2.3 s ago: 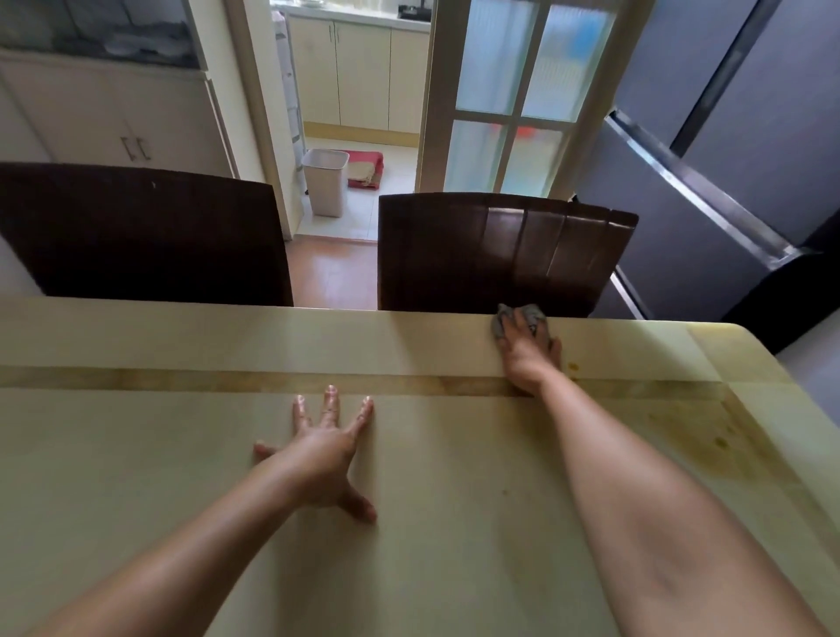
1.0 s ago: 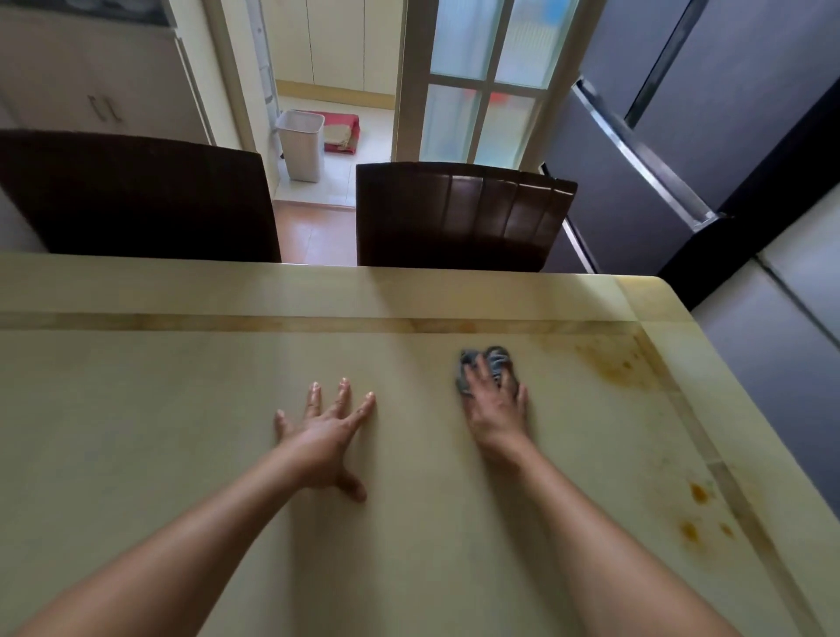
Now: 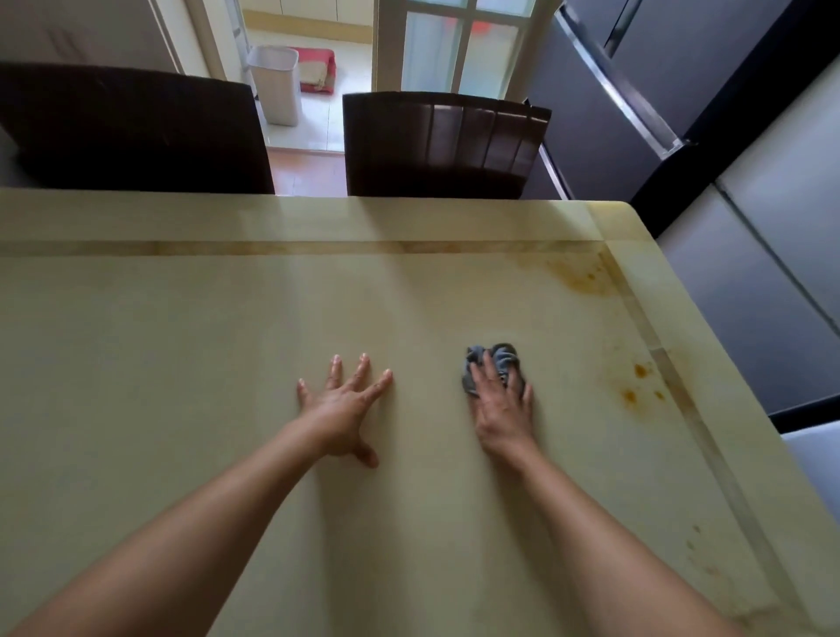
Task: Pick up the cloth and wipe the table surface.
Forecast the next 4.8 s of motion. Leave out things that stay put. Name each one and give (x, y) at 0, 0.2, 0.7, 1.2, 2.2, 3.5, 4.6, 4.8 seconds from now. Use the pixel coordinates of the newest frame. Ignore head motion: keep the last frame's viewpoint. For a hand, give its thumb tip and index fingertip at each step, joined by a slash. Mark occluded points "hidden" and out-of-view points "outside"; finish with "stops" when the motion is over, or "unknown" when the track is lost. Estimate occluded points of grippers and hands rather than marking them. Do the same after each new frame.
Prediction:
gray cleaning cloth: (492, 368) (427, 432) (552, 449) (434, 608) outside outside (756, 606) (704, 609)
left hand: (376, 464)/(388, 369) (378, 469)/(383, 369) (381, 589)/(395, 463) outside/(389, 529) outside outside outside/(554, 583) outside/(554, 579)
right hand: (474, 389)/(473, 354) (425, 469)/(405, 418) (548, 483)/(537, 433) outside/(413, 611) outside outside outside/(730, 586) outside

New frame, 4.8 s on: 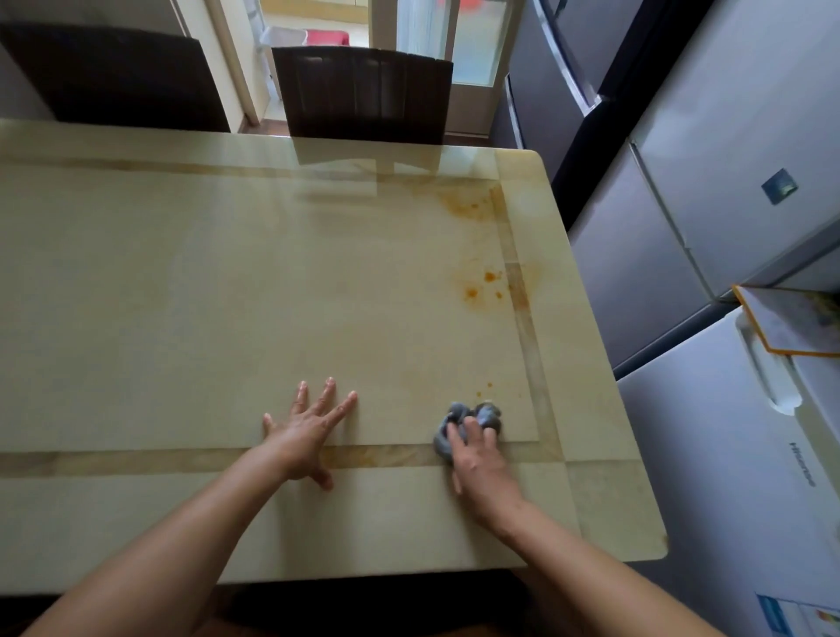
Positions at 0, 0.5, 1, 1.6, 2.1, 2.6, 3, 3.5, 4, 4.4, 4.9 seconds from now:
gray cleaning cloth: (467, 428) (449, 375) (444, 373) (466, 299) (412, 287) (463, 255) (475, 256) (400, 217) (438, 189) (458, 193) (390, 170)
left hand: (330, 486)/(352, 393) (329, 485)/(346, 389) (328, 474)/(345, 386) (368, 338)/(366, 271) (367, 336)/(364, 272) (366, 334)/(363, 270) (366, 289)/(356, 229) (365, 286)/(355, 227) (365, 285)/(356, 227) (378, 241)/(367, 185) (378, 242)/(368, 191)
right hand: (462, 493)/(453, 453) (439, 428)/(434, 401) (435, 416)/(436, 392) (452, 316)/(452, 290) (399, 314)/(396, 293) (450, 271)/(452, 248) (460, 271)/(464, 248) (384, 231)/(385, 214) (424, 199)/(427, 182) (443, 204)/(449, 187) (378, 181)/(378, 167)

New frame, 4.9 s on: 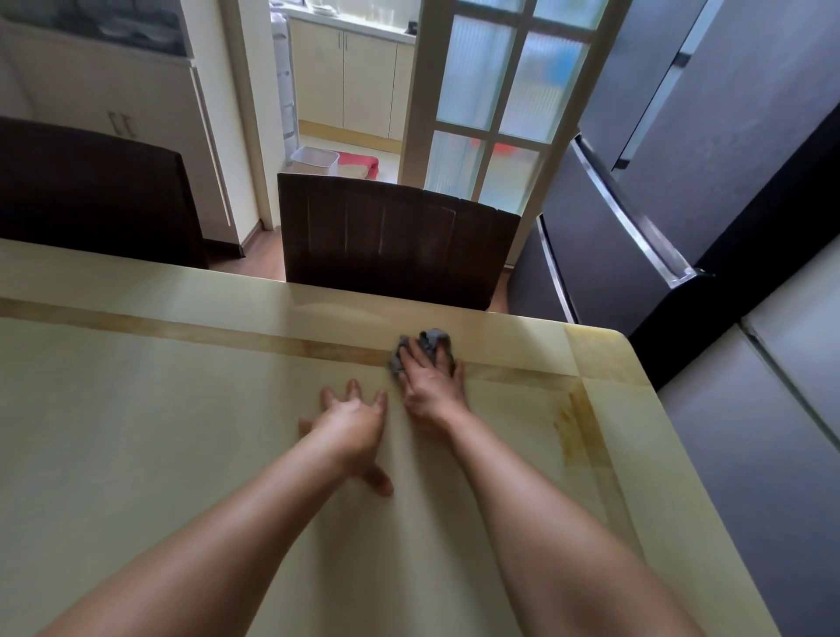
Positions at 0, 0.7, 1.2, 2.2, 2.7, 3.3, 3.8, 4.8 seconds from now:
gray cleaning cloth: (421, 352) (509, 332) (489, 319) (511, 398) (649, 419) (548, 507) (746, 572) outside
left hand: (389, 492)/(382, 384) (385, 489)/(380, 381) (393, 486)/(391, 379) (453, 491)/(452, 387) (470, 558)/(477, 445) (486, 599)/(490, 467) outside/(490, 535) outside
right hand: (401, 370)/(402, 343) (488, 344)/(487, 322) (475, 339)/(472, 307) (492, 423)/(482, 393) (617, 431)/(614, 404) (520, 545)/(505, 499) (711, 592)/(703, 542) outside

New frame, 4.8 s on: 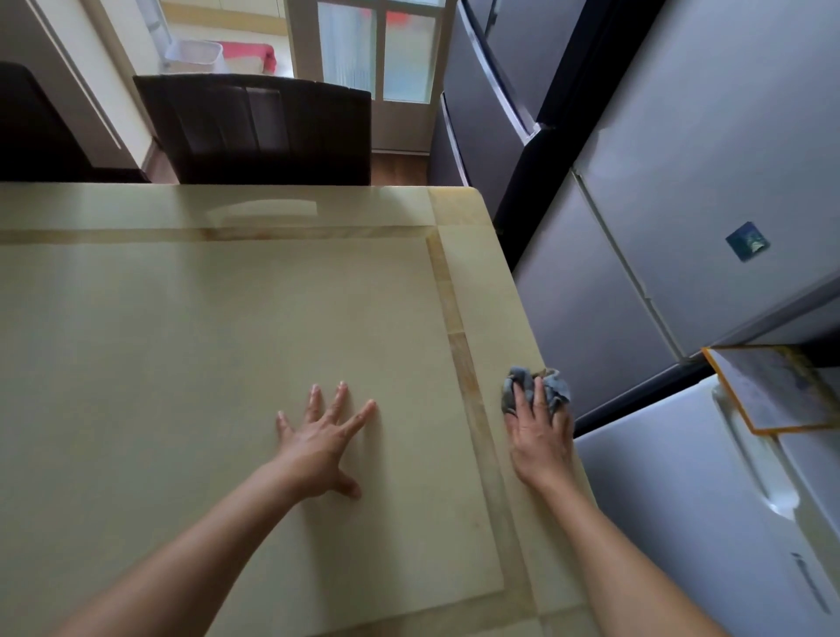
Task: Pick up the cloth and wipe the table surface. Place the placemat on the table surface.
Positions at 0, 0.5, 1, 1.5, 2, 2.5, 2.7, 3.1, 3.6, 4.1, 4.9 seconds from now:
gray cleaning cloth: (535, 391) (432, 463) (575, 498) (431, 591) outside outside outside outside outside outside hidden
left hand: (357, 493)/(370, 396) (365, 505)/(377, 406) (358, 597)/(380, 478) outside/(388, 533) outside/(387, 608) outside outside outside outside outside unknown
right hand: (505, 403)/(518, 379) (410, 501)/(409, 456) (546, 523)/(555, 480) outside/(419, 625) outside/(613, 604) outside outside outside outside outside unknown

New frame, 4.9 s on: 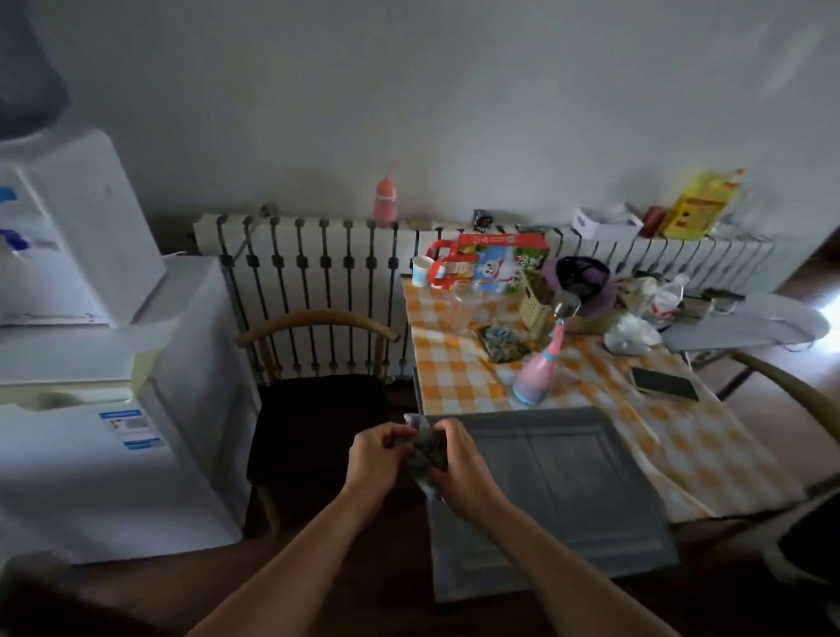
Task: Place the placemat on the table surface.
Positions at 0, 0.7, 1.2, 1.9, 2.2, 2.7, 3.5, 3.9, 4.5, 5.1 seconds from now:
gray cleaning cloth: (424, 449) (462, 382) (474, 383) (474, 383) (474, 383) (474, 383) (474, 383) (474, 383) hidden hidden
stack of gray placemats: (551, 496) (551, 496) (551, 496) (535, 490) (534, 490) (540, 492) (467, 498) (263, 618) outside outside
left hand: (410, 450)/(417, 436) (451, 387)/(452, 375) (439, 443)/(429, 431) (440, 477)/(431, 478) (443, 482)/(437, 477) (454, 473)/(447, 466) (344, 530)/(343, 518) outside unknown
right hand: (410, 462)/(426, 438) (470, 389)/(463, 375) (581, 445)/(577, 435) (624, 474)/(628, 469) (625, 474)/(627, 468) (626, 469)/(623, 463) (563, 440)/(559, 437) (386, 429)/(389, 437) outside outside

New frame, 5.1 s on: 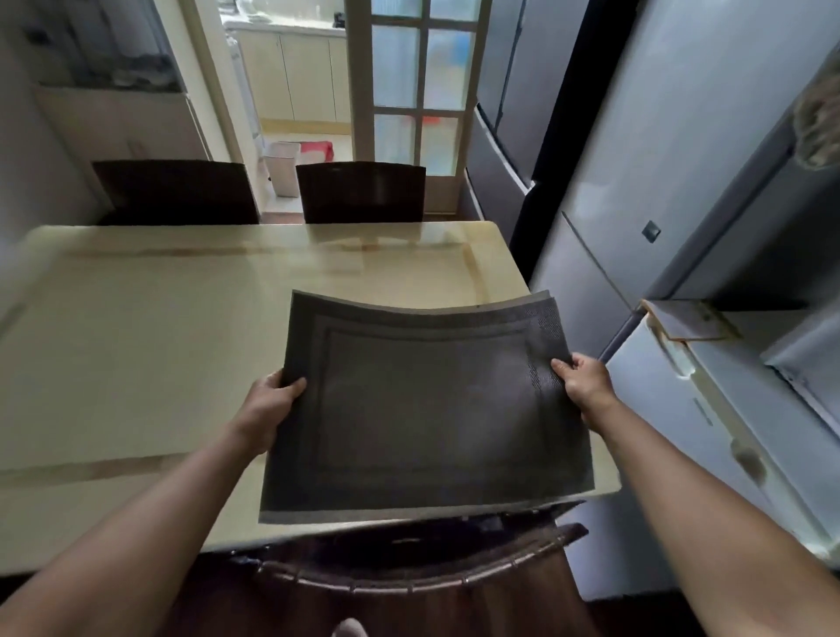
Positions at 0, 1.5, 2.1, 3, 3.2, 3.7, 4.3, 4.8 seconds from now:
stack of gray placemats: (427, 407) (237, 333) stops
gray placemat: hidden (406, 423) (240, 363) (109, 314) (116, 319) (119, 294) stops
left hand: (305, 381)/(310, 372) (301, 424)/(302, 387) (105, 355)/(112, 338) outside (1, 339)/outside (6, 309)/(2, 307) stops
right hand: (552, 365)/(550, 364) (517, 413)/(512, 394) (368, 352)/(374, 346) (200, 304)/(206, 301) (207, 319)/(213, 321) (211, 296)/(217, 298) (213, 296)/(219, 299) (214, 294)/(224, 294)

